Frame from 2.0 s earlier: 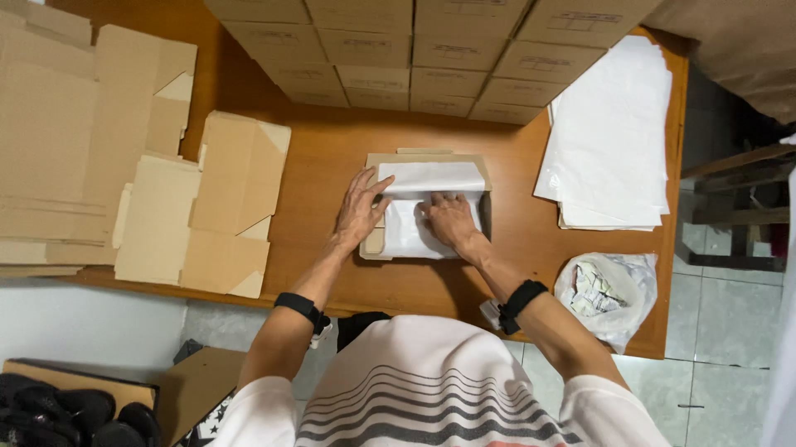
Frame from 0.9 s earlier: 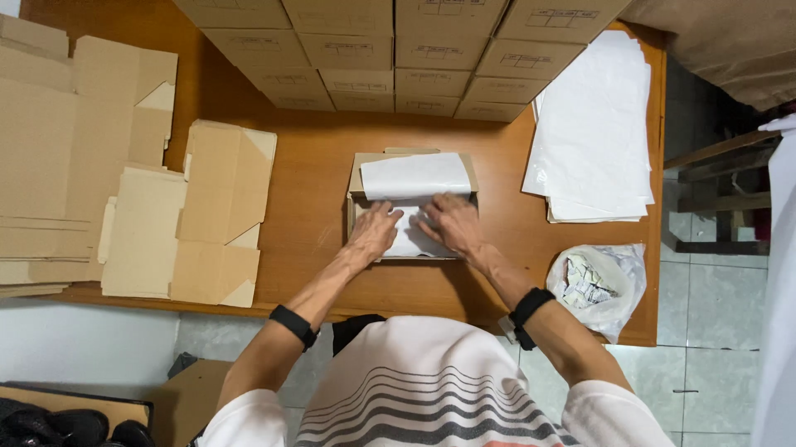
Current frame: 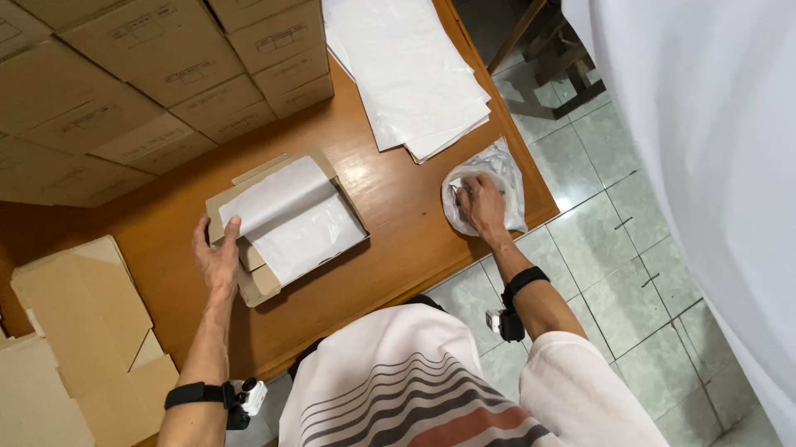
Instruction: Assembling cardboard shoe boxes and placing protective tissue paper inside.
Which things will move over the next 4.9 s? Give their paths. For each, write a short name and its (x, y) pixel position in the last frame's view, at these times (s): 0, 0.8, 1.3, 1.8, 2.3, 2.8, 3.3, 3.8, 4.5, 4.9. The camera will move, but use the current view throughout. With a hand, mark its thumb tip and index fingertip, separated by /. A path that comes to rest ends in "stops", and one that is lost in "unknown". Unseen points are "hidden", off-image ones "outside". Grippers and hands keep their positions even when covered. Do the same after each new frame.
white tissue paper sheet: (291, 220) (291, 220) (283, 236) (261, 247) (281, 268) (256, 275) stops
small silica gel packet: hidden (409, 182) (282, 263) (282, 263) hidden hidden hidden hidden hidden hidden
left hand: (238, 221)/(205, 216) (246, 224)/(225, 222) (240, 231)/(229, 229) (265, 259)/(246, 244) (268, 268)/(254, 255) (234, 283)/(224, 266) (229, 269)/(225, 252) (260, 289)/(222, 253) (252, 280)/(221, 252) (254, 277)/(223, 254)
right hand: (459, 189)/(463, 181) (412, 181)/(425, 178) (310, 187)/(317, 168) (309, 222)/(305, 198) (344, 232)/(332, 219) (354, 215)/(351, 184) (345, 210)/(341, 188) (345, 235)/(340, 200) (344, 171)/(341, 159) (348, 173)/(333, 162)

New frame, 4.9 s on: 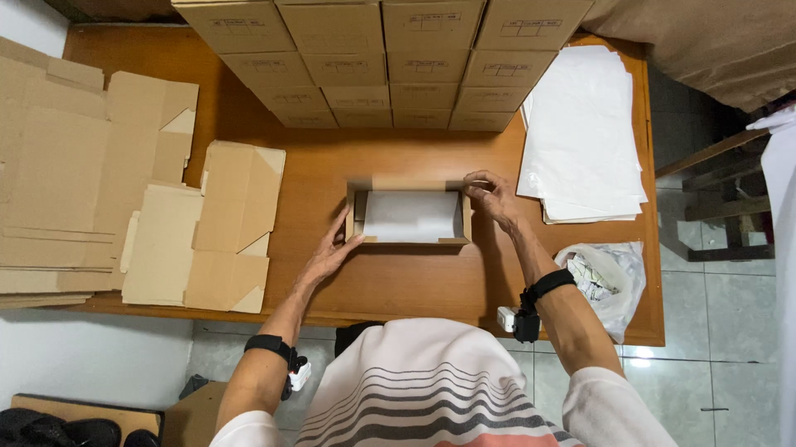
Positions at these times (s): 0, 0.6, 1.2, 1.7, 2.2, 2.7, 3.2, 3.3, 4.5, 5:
cardboard shoe box: (409, 212) (410, 211) (409, 209) (403, 211) (383, 223) (247, 159) outside outside outside outside
cardboard shoe box: (205, 230) (205, 230) (205, 230) (205, 230) (205, 230) (205, 230) (205, 230) (205, 230) (180, 217) (205, 218)
left hand: (362, 238)/(346, 208) (385, 255)/(383, 214) (386, 246)/(392, 221) (369, 230)/(375, 213) (360, 243)/(340, 224) (292, 241)/(241, 192) (53, 19)/outside outside (225, 157)/(200, 132) (232, 211)/(205, 186)
right hand: (477, 194)/(469, 180) (430, 253)/(425, 217) (427, 239)/(424, 216) (436, 223)/(454, 197) (418, 242)/(421, 223) (345, 194)/(343, 159) (214, 66)/(173, 1) (209, 8)/outside outside (289, 106)/(273, 64)

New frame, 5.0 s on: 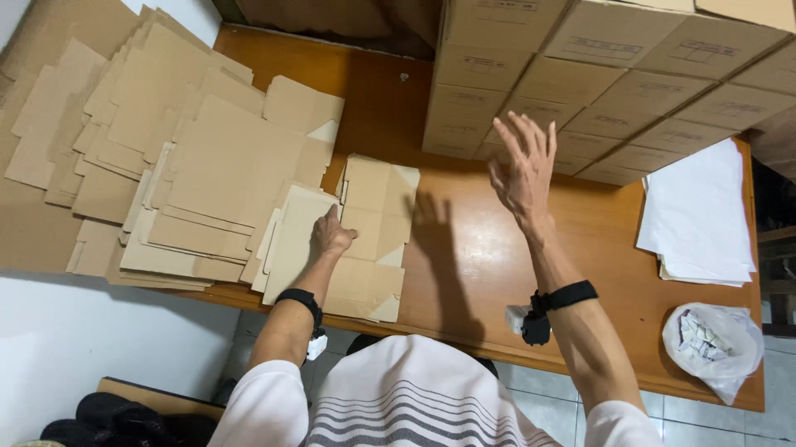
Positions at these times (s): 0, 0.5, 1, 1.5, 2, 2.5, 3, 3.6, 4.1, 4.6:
cardboard shoe box: (342, 240) (397, 224) (544, 271) (595, 274) (567, 266) (555, 261) (569, 256) (570, 254) stops
left hand: (357, 235)/(332, 205) (367, 211)/(368, 208) (485, 240)/(488, 241) (524, 228)/(505, 218) (496, 239)/(491, 224) (468, 224)/(467, 218) (509, 249)/(497, 240) (511, 249)/(505, 219) (516, 247)/(505, 217) (513, 248)/(496, 215)
right hand: (489, 157)/(499, 120) (505, 222)/(500, 208) (571, 309)/(549, 286) (566, 299)/(570, 287) (557, 298)/(550, 270) (581, 269)/(579, 249) (573, 268)/(581, 219) (674, 246)/(676, 227) (598, 261)/(590, 250) (605, 259)/(597, 247)

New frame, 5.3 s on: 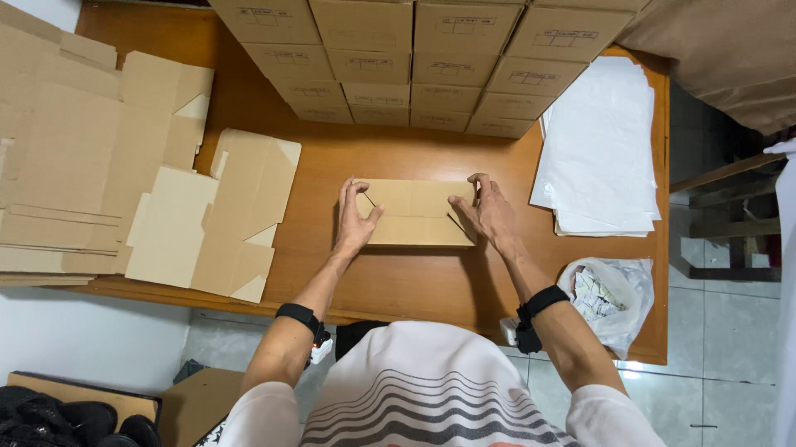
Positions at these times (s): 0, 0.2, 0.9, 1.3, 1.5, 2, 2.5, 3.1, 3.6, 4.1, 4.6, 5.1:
cardboard shoe box: (414, 212) (416, 213) (418, 215) (419, 212) (416, 208) (418, 210) (411, 205) (415, 203) (425, 216) (432, 218) (433, 227) (435, 226)
white tissue paper sheet: hidden hidden hidden hidden hidden hidden hidden (602, 138) (534, 177) (437, 198) (432, 210) (434, 228)
left hand: (381, 207)/(366, 187) (382, 207)/(359, 173) (389, 208)/(349, 180) (370, 191)/(335, 179) (365, 188)/(352, 188) (329, 188)/(339, 203) (364, 230)/(348, 197) (360, 229)/(351, 198) (365, 226)/(366, 205) (382, 211)/(365, 191) (396, 216)/(387, 189) (399, 218)/(395, 210)
right hand: (449, 198)/(472, 181) (449, 199)/(474, 180) (451, 199)/(483, 180) (466, 185)/(491, 174) (469, 184)/(481, 179) (514, 174)/(487, 181) (466, 227)/(473, 200) (536, 212)/(537, 217) (509, 211)/(500, 198) (409, 276)/(389, 266) (445, 237)/(443, 212) (456, 238)/(461, 219)

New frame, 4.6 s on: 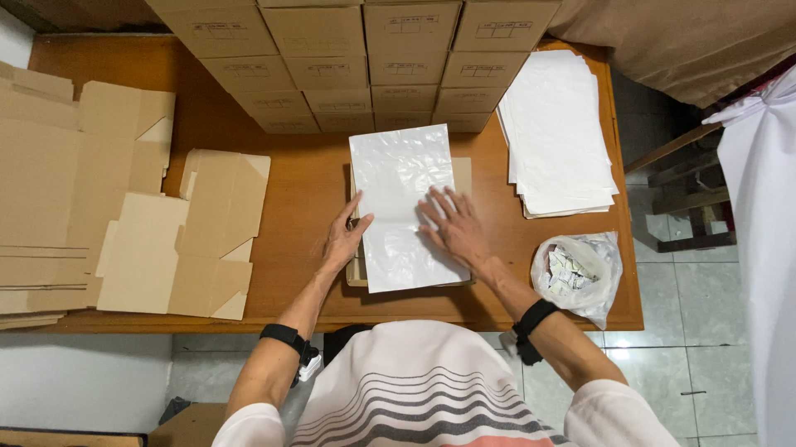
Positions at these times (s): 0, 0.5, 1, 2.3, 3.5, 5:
cardboard shoe box: (409, 223) (411, 222) (411, 223) (405, 228) (399, 208) (402, 203)
white tissue paper sheet: (407, 207) (411, 225) (411, 228) (407, 223) (402, 203) (400, 204)
small silica gel packet: hidden hidden hidden hidden (543, 248) (390, 231)
left hand: (373, 217)/(361, 192) (376, 218)/(371, 212) (376, 219)/(374, 211) (373, 227)/(373, 207) (360, 214)/(366, 194) (360, 191)/(354, 187)
right hand: (422, 230)/(417, 207) (433, 232)/(436, 214) (441, 237)/(438, 226) (409, 238)/(404, 214) (537, 247)/(540, 244) (439, 172)/(447, 177)

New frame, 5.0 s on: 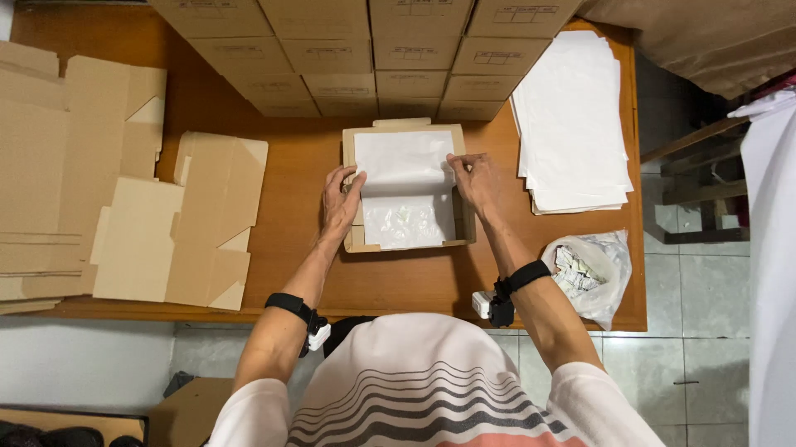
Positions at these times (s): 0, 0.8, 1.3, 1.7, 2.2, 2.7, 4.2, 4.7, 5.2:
cardboard shoe box: (408, 189) (406, 182) (408, 181) (408, 178) (411, 182) (406, 203) (410, 203) (412, 203) (406, 207)
white tissue paper sheet: (405, 190) (406, 208) (411, 206) (411, 206) (411, 206) hidden hidden hidden hidden
left hand: (364, 176)/(357, 169) (363, 206)/(344, 187) (350, 210)/(349, 196) (356, 229)/(347, 201) (361, 239)/(348, 201) (363, 248)/(322, 194) (384, 240)/(372, 200) (384, 244)/(375, 206) (375, 236)/(364, 199)
right hand: (449, 158)/(457, 162) (445, 195)/(454, 177) (466, 206)/(473, 192) (458, 230)/(467, 199) (477, 178)/(472, 155) (476, 183)/(464, 179) (429, 241)/(425, 210) (429, 244)/(421, 218) (445, 202)/(460, 172)

